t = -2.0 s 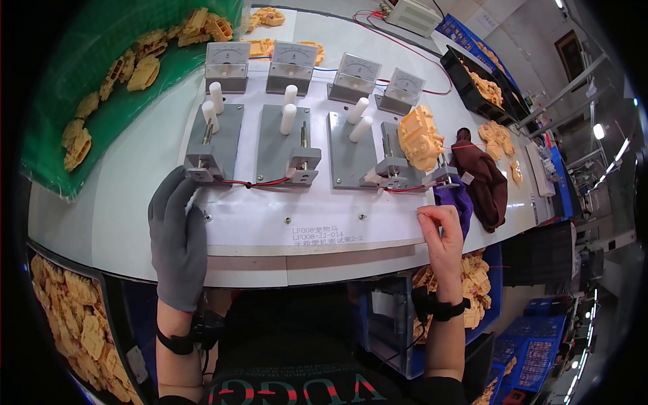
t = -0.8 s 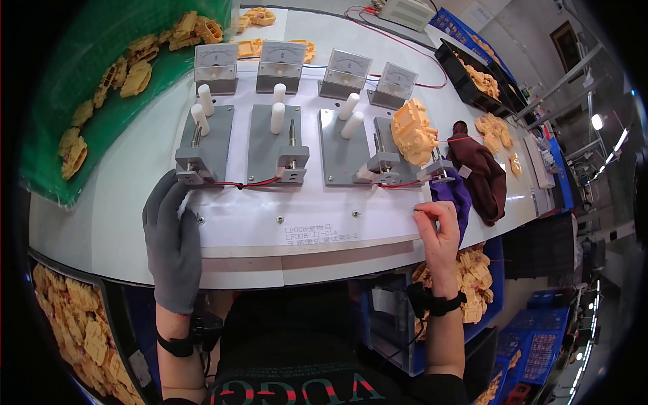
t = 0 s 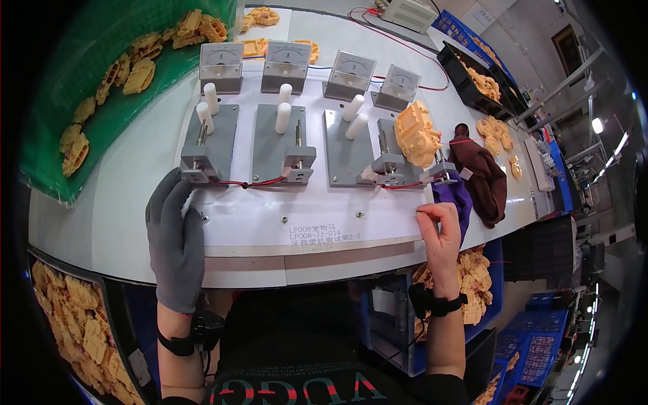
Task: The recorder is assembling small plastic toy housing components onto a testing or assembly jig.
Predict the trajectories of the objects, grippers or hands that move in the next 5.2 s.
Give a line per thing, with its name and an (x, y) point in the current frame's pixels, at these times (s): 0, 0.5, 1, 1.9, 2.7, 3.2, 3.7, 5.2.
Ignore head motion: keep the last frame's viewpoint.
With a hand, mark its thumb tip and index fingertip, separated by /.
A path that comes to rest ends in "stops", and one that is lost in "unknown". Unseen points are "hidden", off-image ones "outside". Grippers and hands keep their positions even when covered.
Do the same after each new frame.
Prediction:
left hand: (184, 217)/(190, 179) (183, 217)/(189, 179) (186, 217)/(190, 181) (184, 218)/(189, 180) (184, 217)/(189, 180) (183, 216)/(187, 180) (185, 215)/(188, 181) (185, 200)/(175, 165)
right hand: (419, 216)/(422, 210) (422, 216)/(422, 210) (423, 215)/(423, 210) (421, 212)/(425, 211) (418, 214)/(422, 208) (418, 214)/(422, 210) (418, 214)/(423, 212) (403, 209)/(407, 207)

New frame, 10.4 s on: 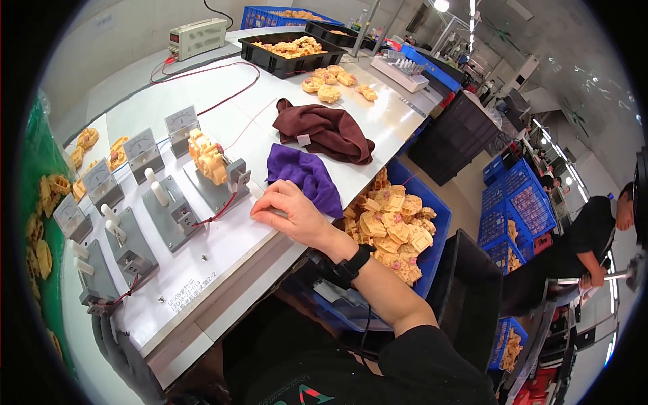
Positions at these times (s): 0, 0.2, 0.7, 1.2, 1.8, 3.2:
left hand: (116, 336)/(101, 312) (116, 333)/(101, 309) (123, 333)/(107, 312) (122, 332)/(106, 307) (142, 305)/(123, 287) (138, 298)/(113, 279)
right hand: (258, 218)/(256, 213) (258, 216)/(257, 211) (257, 220)/(257, 215) (255, 212)/(256, 208) (273, 181)/(278, 176) (269, 180)/(274, 172)

